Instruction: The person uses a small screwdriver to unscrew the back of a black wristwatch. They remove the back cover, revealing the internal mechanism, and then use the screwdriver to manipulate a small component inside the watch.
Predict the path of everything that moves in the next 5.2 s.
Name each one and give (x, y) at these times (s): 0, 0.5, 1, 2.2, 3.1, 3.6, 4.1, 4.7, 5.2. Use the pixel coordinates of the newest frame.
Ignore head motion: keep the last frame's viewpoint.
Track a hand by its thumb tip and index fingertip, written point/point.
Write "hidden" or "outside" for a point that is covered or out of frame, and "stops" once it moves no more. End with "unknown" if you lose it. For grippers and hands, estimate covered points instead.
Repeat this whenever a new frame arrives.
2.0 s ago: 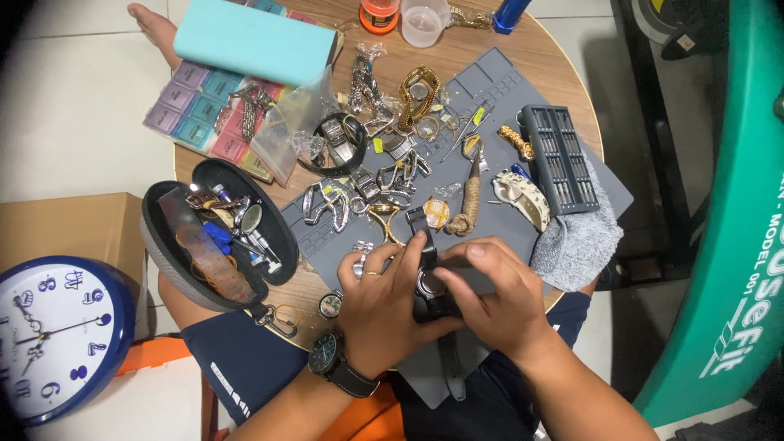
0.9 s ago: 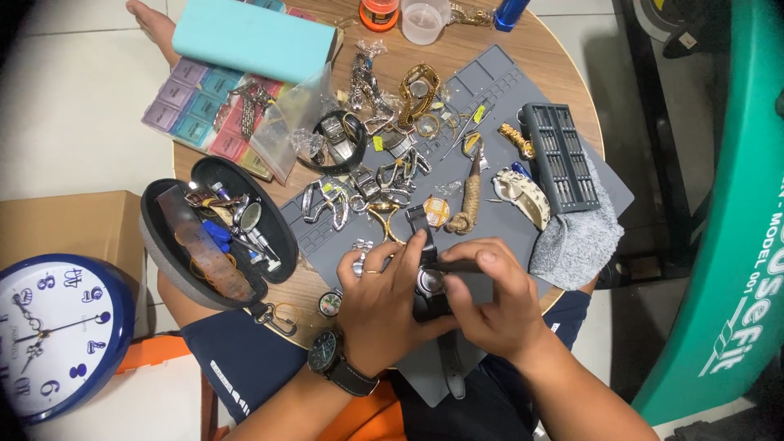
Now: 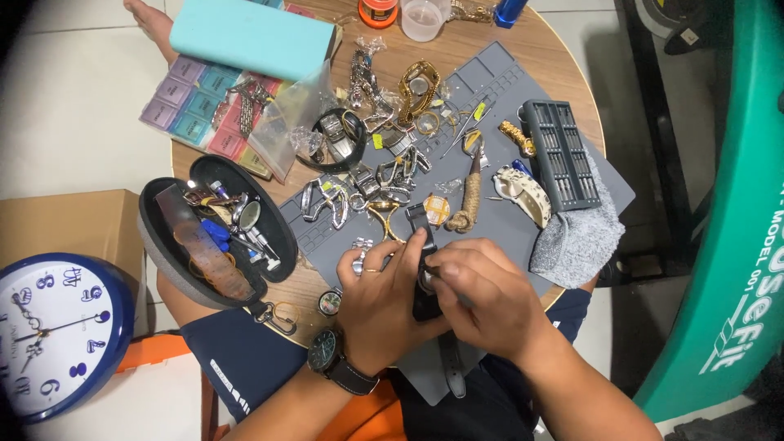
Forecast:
black precision screwdriver: (439, 269) (436, 265) (442, 266) (447, 266) (443, 270) (448, 268) (445, 268) (454, 270) (496, 261)
left hand: (457, 303)/(421, 233) (465, 309)/(420, 234) (465, 314)/(420, 235) (463, 310)/(420, 234) (463, 308)/(420, 235) (466, 314)/(420, 236) (460, 305)/(420, 234) (467, 311)/(421, 236) (471, 319)/(423, 234)
right hand: (440, 281)/(442, 272) (427, 278)/(443, 265) (441, 276)/(445, 255) (448, 276)/(465, 262) (445, 276)/(451, 270) (441, 273)/(463, 260) (448, 281)/(461, 260) (456, 283)/(475, 264) (497, 276)/(554, 252)

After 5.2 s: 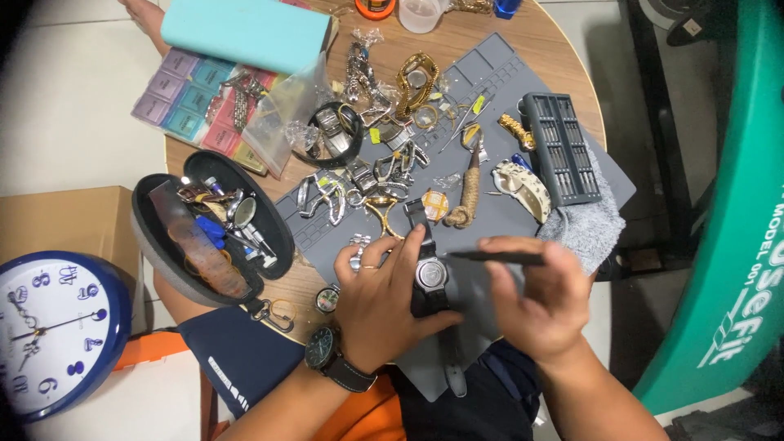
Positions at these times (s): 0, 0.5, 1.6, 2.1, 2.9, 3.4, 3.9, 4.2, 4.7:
black precision screwdriver: (494, 257) (544, 237) (567, 266) (570, 260) (556, 266) (548, 268) (594, 278) (491, 304) (479, 300)
left hand: (468, 316)/(420, 230) (468, 315)/(435, 241) (469, 314)/(436, 243) (469, 314)/(436, 243) (467, 316)/(435, 242) (466, 316)/(432, 243) (465, 317)/(431, 243) (460, 313)/(426, 241) (458, 310)/(424, 241)
right hand: (495, 272)/(552, 248) (543, 243)/(599, 205) (586, 285)/(609, 287) (588, 273)/(609, 272) (524, 252)/(519, 245) (519, 260)/(513, 254) (563, 272)/(532, 257) (459, 300)/(455, 287) (448, 299)/(446, 286)

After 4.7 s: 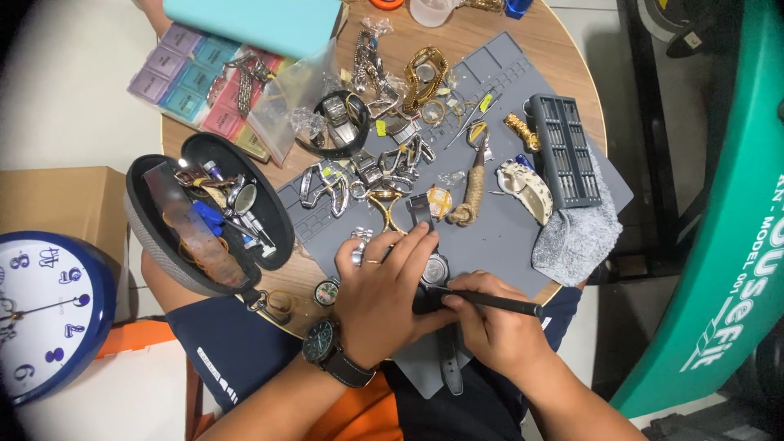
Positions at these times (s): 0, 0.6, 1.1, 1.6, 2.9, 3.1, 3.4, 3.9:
black precision screwdriver: (485, 299) (483, 302) (459, 306) stops
left hand: (465, 309)/(433, 237) (463, 307)/(434, 236) (449, 305)/(434, 237) (456, 305)/(432, 237) stops
right hand: (454, 297)/(452, 284) (450, 299)/(455, 286) (430, 301)/(438, 285) (438, 301)/(437, 277) (443, 305)/(464, 293) (445, 303)/(462, 292) (447, 302)/(458, 289) (449, 309)/(518, 279)

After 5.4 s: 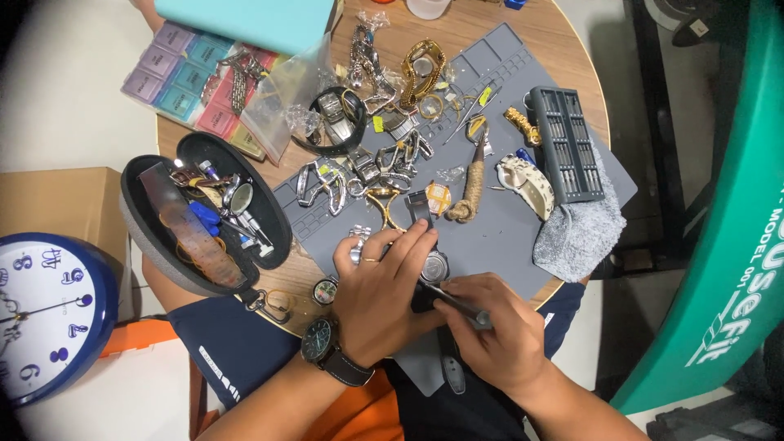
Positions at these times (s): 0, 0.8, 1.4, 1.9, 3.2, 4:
left hand: (454, 302)/(430, 235) (459, 301)/(431, 234) (459, 299)/(427, 269) stops
right hand: (440, 304)/(453, 291) (451, 303)/(497, 297) (452, 301)/(496, 301) (453, 303)/(493, 301) (452, 311)/(497, 309) (446, 303)/(503, 309)

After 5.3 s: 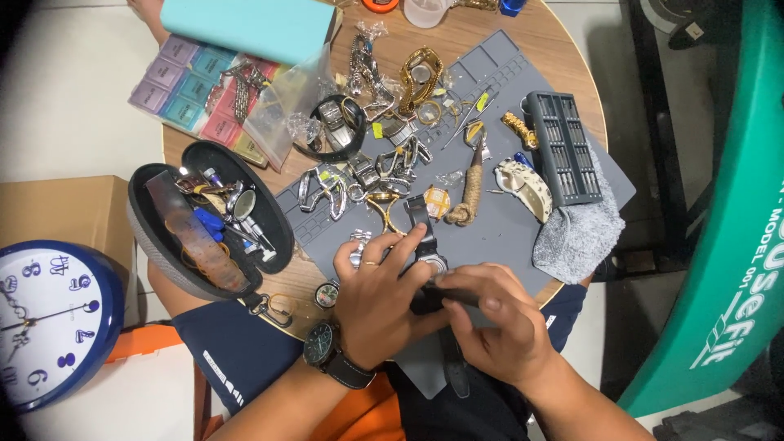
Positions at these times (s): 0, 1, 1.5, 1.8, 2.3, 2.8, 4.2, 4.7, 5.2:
black precision screwdriver: (459, 295) (468, 294) (467, 291) (467, 293) (467, 299) (465, 300) (481, 302) stops
left hand: (459, 307)/(422, 280) (461, 303)/(429, 276) (453, 305)/(426, 276) (461, 303)/(427, 276) (460, 307)/(429, 278) (459, 305)/(431, 280) (468, 313)/(433, 276) (466, 311)/(432, 277) (467, 313)/(432, 266)
right hand: (453, 306)/(485, 300) (450, 302)/(498, 299) (442, 312)/(494, 297) (450, 301)/(497, 297) (449, 308)/(492, 305) (452, 305)/(491, 303) (463, 309)/(514, 299) (461, 308)/(515, 303) (464, 309)/(518, 304)

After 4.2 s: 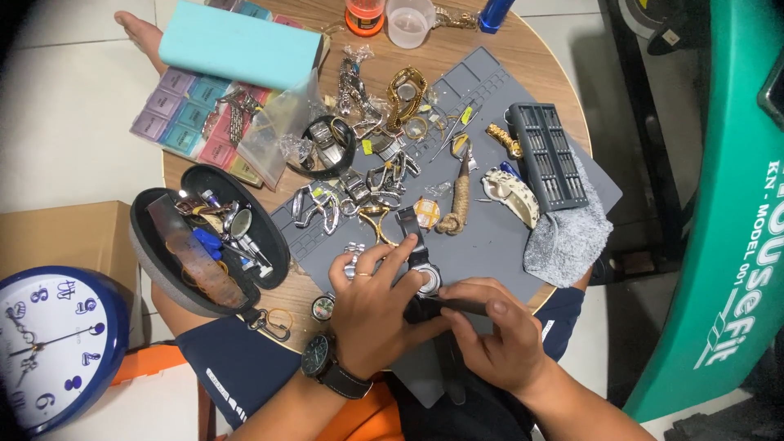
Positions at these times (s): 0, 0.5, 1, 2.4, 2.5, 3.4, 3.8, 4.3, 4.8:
black precision screwdriver: (464, 305) (462, 306) (463, 305) (523, 255) (533, 238) (559, 232) (561, 235) (566, 234) (548, 265)
left hand: (456, 317)/(423, 283) (455, 315)/(422, 284) (456, 317)/(421, 273) (457, 322)/(426, 261) (459, 321)/(427, 262) (461, 320)/(429, 267) stops
right hand: (451, 313)/(492, 300) (449, 313)/(493, 304) (452, 313)/(496, 305) (514, 267)/(579, 245) (531, 243)/(592, 212) (553, 238)/(614, 210) (561, 239)/(620, 216) (568, 235)/(629, 216) (530, 273)/(558, 220)

